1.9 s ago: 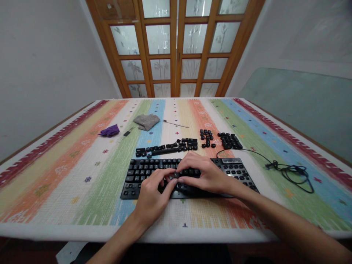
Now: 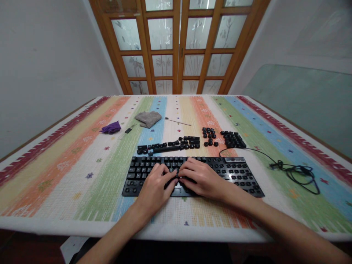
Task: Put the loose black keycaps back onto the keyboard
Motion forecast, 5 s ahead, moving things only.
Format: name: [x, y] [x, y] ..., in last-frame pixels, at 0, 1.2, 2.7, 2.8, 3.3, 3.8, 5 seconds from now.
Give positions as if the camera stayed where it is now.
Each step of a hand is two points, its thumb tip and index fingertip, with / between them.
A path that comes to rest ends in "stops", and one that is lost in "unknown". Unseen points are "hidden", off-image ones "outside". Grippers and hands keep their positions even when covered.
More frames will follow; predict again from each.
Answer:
small black keycap: hidden hidden hidden hidden [179, 135] [176, 142] [186, 167]
left hand: [176, 179]/[179, 174] [176, 178]/[180, 176] [178, 184]/[183, 178] [179, 185]/[184, 178] [177, 185]/[182, 176] [171, 168]/[171, 157] [183, 171]/[186, 164]
right hand: [181, 179]/[179, 179] [182, 178]/[179, 181] [185, 147]/[182, 149] [184, 141]/[182, 143] [180, 136]/[177, 136] [174, 142]/[175, 139] [187, 167]/[187, 166]

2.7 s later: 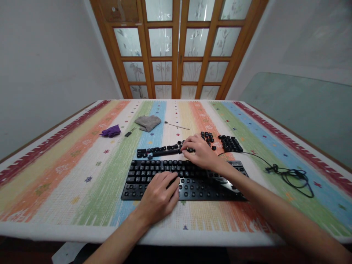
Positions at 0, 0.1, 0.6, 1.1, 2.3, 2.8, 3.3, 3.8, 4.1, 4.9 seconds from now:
small black keycap: hidden hidden [178, 139] [176, 146] [185, 170] [185, 176] [185, 180] [185, 180] hidden hidden
left hand: [177, 188]/[182, 181] [178, 189]/[183, 182] [176, 188]/[181, 179] [171, 171]/[171, 160] [182, 174]/[185, 168] [181, 177]/[185, 176] [182, 182]/[186, 181] [181, 180]/[186, 183] [185, 187]/[187, 183] [186, 193]/[190, 181]
right hand: [184, 151]/[182, 153] [183, 145]/[181, 147] [180, 140]/[177, 140] [174, 146]/[175, 143] [186, 170]/[186, 170] [187, 173]/[187, 175] [190, 179]/[186, 181] [189, 183]/[186, 184] [188, 184]/[188, 186] [186, 141]/[185, 144]

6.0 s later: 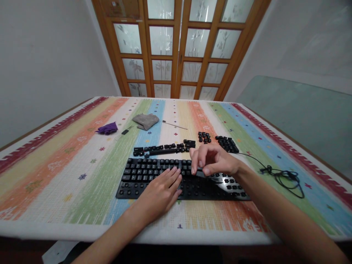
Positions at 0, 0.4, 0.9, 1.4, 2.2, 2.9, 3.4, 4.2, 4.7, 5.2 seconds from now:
small black keycap: [200, 173] [189, 175] [185, 180] [185, 180] [185, 180] [184, 180] hidden hidden hidden hidden
left hand: [181, 192]/[184, 178] [179, 193]/[183, 178] [177, 190]/[184, 176] [173, 190]/[185, 179] [173, 190]/[185, 179] [177, 189]/[184, 174] [176, 189]/[186, 179] [183, 196]/[186, 179] stops
right hand: [203, 175]/[205, 170] [192, 178]/[191, 174] [188, 182]/[185, 182] [188, 182]/[184, 182] [189, 182]/[184, 182] [188, 181]/[183, 180] [188, 183]/[187, 185] [189, 145]/[187, 148] [186, 141]/[184, 142] [186, 144]/[186, 144]

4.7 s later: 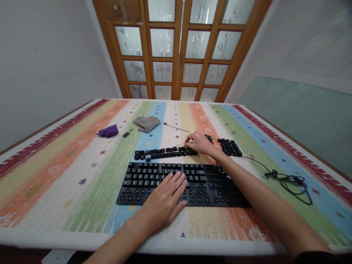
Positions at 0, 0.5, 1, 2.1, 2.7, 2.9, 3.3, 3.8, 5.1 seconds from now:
small black keycap: [186, 144] [187, 145] [194, 185] [193, 184] [193, 184] [193, 184] hidden hidden hidden
left hand: [186, 202]/[189, 184] [186, 202]/[191, 185] [186, 202]/[191, 185] [187, 202]/[191, 184] [186, 201]/[190, 183] [186, 202]/[190, 183] [186, 201]/[192, 184] [186, 202]/[192, 185] [186, 203]/[196, 188]
right hand: [188, 144]/[186, 145] [188, 147]/[188, 147] [198, 189]/[193, 186] [197, 189]/[191, 188] [196, 189]/[192, 189] [196, 189]/[192, 188] [196, 189]/[194, 190] [193, 187]/[194, 192] [195, 143]/[192, 143]

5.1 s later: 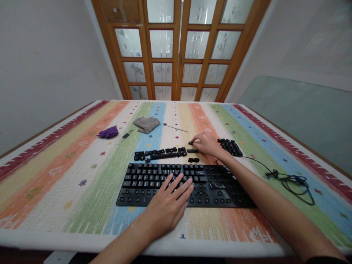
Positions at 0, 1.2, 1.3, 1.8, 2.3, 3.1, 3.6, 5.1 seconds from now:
wide black Enter keycap: [191, 143] [199, 180] [200, 184] [202, 185] [203, 185] hidden hidden [202, 185]
left hand: [186, 204]/[195, 189] [187, 203]/[195, 188] [187, 203]/[195, 188] [188, 204]/[195, 187] [195, 203]/[201, 186] [198, 207]/[201, 187] [195, 214]/[197, 190] [177, 211]/[186, 197]
right hand: [195, 144]/[191, 144] [206, 180]/[204, 177] [207, 186]/[204, 183] [207, 188]/[201, 183] [208, 189]/[200, 184] [204, 198]/[195, 186] [205, 173]/[201, 172] [193, 156]/[193, 158]

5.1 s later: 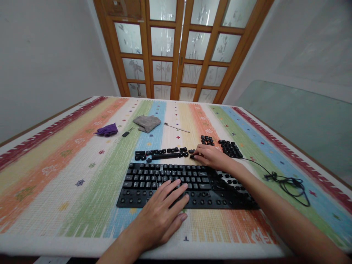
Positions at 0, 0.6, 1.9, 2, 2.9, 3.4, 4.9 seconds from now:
wide black Shift keycap: [140, 153] [140, 153] [140, 153] [141, 152] [133, 150] [126, 189] [130, 192]
left hand: [181, 213]/[190, 199] [181, 213]/[190, 199] [138, 153]/[139, 154] [138, 153]/[140, 154] [135, 153]/[134, 150] [121, 190]/[128, 186] [128, 198]/[133, 195]
right hand: [195, 156]/[195, 158] [196, 161]/[197, 161] [203, 157]/[201, 159] [204, 158]/[201, 160] [206, 158]/[203, 160] [205, 160]/[202, 162] [203, 160]/[200, 162]

